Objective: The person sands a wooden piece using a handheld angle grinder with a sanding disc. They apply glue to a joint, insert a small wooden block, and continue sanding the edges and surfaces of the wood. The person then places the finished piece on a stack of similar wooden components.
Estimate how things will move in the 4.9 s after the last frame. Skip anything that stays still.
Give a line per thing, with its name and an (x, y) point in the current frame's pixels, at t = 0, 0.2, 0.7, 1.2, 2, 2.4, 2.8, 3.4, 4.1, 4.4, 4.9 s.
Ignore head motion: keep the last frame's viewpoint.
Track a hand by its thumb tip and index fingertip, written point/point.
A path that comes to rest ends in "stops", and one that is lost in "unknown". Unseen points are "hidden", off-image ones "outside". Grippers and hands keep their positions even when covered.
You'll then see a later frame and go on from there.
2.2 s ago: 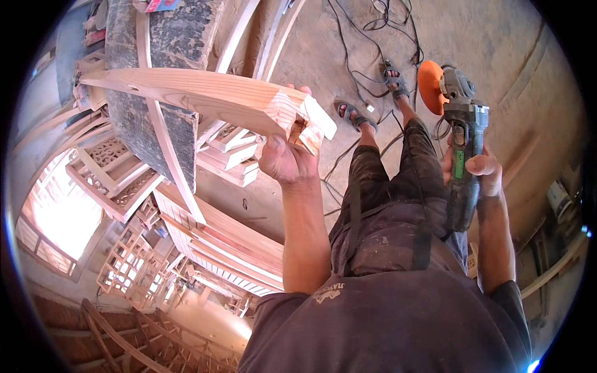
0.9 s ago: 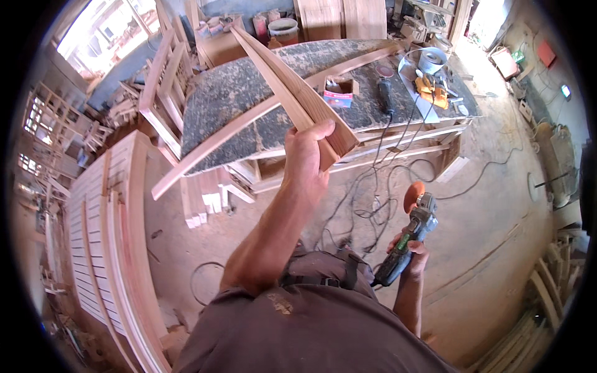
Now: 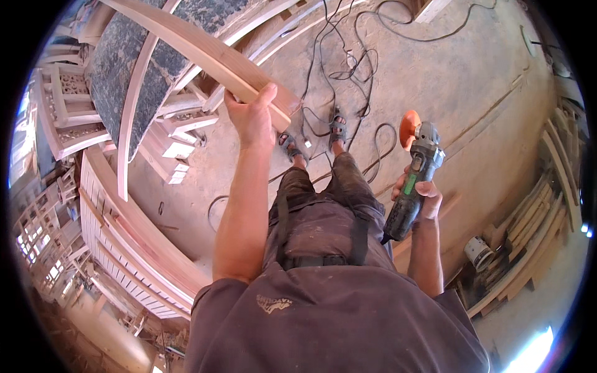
long wooden beam with notched end: (201, 51) (215, 58) (213, 57) (219, 55) (221, 54) (216, 51) (211, 51) (229, 77) (204, 54) (180, 30) (150, 21)
angle grinder with orange sanding disc: (417, 173) (419, 177) (403, 176) (393, 181) (392, 182) (399, 176) (396, 156) (341, 151) (372, 127) (331, 70) (136, 67)
left hand: (275, 86)/(238, 81) (281, 93)/(245, 87) (296, 109)/(248, 97) (299, 119)/(265, 85) (297, 114)/(299, 96) (300, 133)/(301, 113) (283, 151)/(263, 129) (273, 89)/(263, 85) (269, 88)/(261, 88) (257, 63)/(249, 65) (154, 83)/(169, 71)
right hand: (421, 187)/(408, 168) (420, 192)/(406, 173) (408, 192)/(393, 174) (397, 197)/(383, 178) (393, 198)/(378, 182) (399, 193)/(384, 176) (390, 178)/(380, 158) (342, 186)/(347, 161) (367, 166)/(369, 142) (336, 114)/(335, 90) (149, 89)/(158, 67)

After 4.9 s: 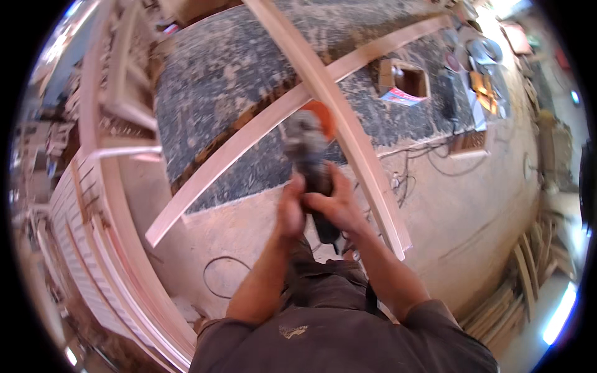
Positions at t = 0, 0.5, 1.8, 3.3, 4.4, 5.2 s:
long wooden beam with notched end: (336, 107) (336, 107) (371, 196) (452, 192) (305, 61) (319, 53)
angle grinder with orange sanding disc: (312, 163) (219, 113) (210, 103) stops
left hand: (299, 179)/(315, 173) (226, 111)/(224, 111) (379, 224)/(383, 208) (430, 242)/(459, 244) (313, 65)/(321, 70) (301, 29)/(312, 34)
right hand: (310, 195)/(314, 166) (294, 194)/(295, 169) (375, 242)/(383, 226) (471, 312)/(477, 251) (442, 290)/(439, 284) (437, 246)/(437, 222)

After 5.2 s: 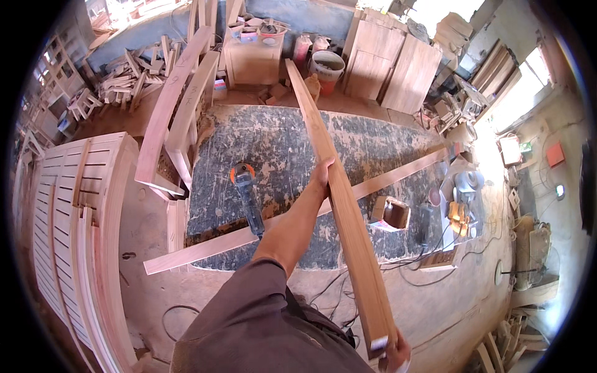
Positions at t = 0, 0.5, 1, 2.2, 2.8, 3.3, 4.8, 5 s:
long wooden beam with notched end: (340, 191) (331, 152) (328, 158) (336, 165) (336, 168) (339, 169) stops
left hand: (331, 158)/(337, 163) (338, 162)/(344, 164) (330, 152)/(332, 158) (340, 150)/(337, 155) stops
right hand: (388, 333)/(392, 318) (358, 203)/(354, 196) (353, 236)/(345, 233) (388, 221)/(389, 221) (392, 219)/(392, 220) (353, 213)/(358, 208) (342, 215)/(348, 205) (339, 215)/(344, 205)

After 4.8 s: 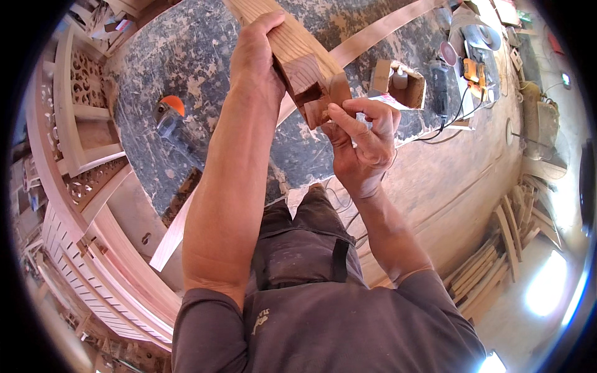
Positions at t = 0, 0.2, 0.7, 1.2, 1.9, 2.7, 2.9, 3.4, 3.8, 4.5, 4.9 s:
long wooden beam with notched end: (294, 47) (295, 48) (293, 48) (290, 47) (287, 51) (279, 42) (279, 45) (285, 42) (287, 46) stops
small white glue bottle: (399, 79) (399, 79) (399, 79) (399, 79) (399, 79) (399, 79) (403, 79) (413, 79) (408, 131) (360, 122) (353, 166)
right hand: (322, 126)/(327, 110) (317, 128)/(320, 113) (345, 133)/(318, 116) (339, 141)/(311, 120) (337, 145)/(321, 112) (400, 86)/(398, 76) (393, 81)/(396, 79) (405, 82)/(409, 78) (373, 139)/(390, 128) (338, 123)/(354, 113) (344, 175)/(348, 166)

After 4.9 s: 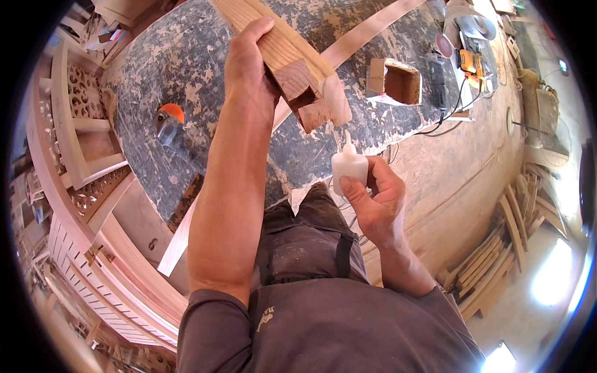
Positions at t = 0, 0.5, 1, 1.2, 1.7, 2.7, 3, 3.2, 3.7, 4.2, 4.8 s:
long wooden beam with notched end: (285, 51) (284, 51) (284, 50) (284, 50) (287, 51) (288, 53) (285, 52) (285, 51) (281, 52) (281, 53) (256, 36)
small white glue bottle: (350, 168) (345, 159) (348, 156) (353, 153) (349, 150) (346, 152) (344, 157) (350, 155) (345, 151) (406, 92) hidden
left hand: (269, 18)/(273, 24) (268, 18)/(274, 24) (272, 20)/(271, 24) (270, 19)/(271, 23) (270, 19)/(271, 24) (270, 20)/(271, 26) (269, 20)/(272, 26) (269, 20)/(272, 24) (266, 21)/(273, 23) (264, 24)/(269, 28) (257, 25)/(259, 27)
right hand: (344, 175)/(347, 165) (339, 164)/(342, 161) (340, 162)/(346, 162) (345, 159)/(351, 162) (350, 156)/(357, 161) (347, 159)/(355, 164) (343, 161)/(351, 164) (345, 160)/(353, 161) (339, 153)/(345, 156) (402, 95)/(404, 89) (404, 79)/(410, 68)

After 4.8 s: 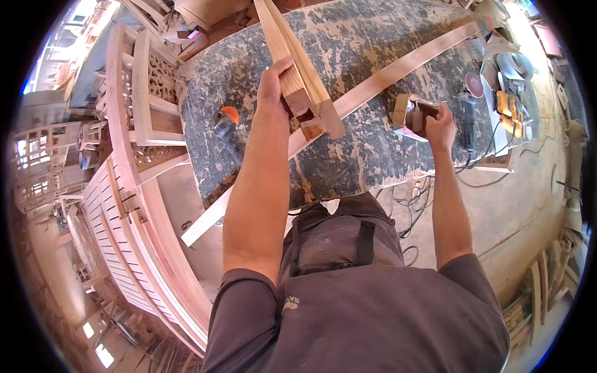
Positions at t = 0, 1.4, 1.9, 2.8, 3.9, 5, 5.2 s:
long wooden beam with notched end: (297, 67) (286, 47) stops
angle grinder with orange sanding disc: (227, 131) (240, 139) (271, 211) (350, 275) (330, 231) (334, 231) (336, 234)
left hand: (291, 59)/(297, 61) (254, 141)/(251, 142) (287, 243)/(287, 229) (339, 273)/(351, 277) (317, 236)/(331, 240) (324, 236)/(329, 240) (326, 236)/(329, 242)
right hand: (429, 116)/(437, 105) (327, 279)/(333, 266) (274, 267)/(294, 238) (318, 293)/(324, 276) (307, 251)/(316, 225) (298, 253)/(314, 227) (298, 254)/(314, 231)

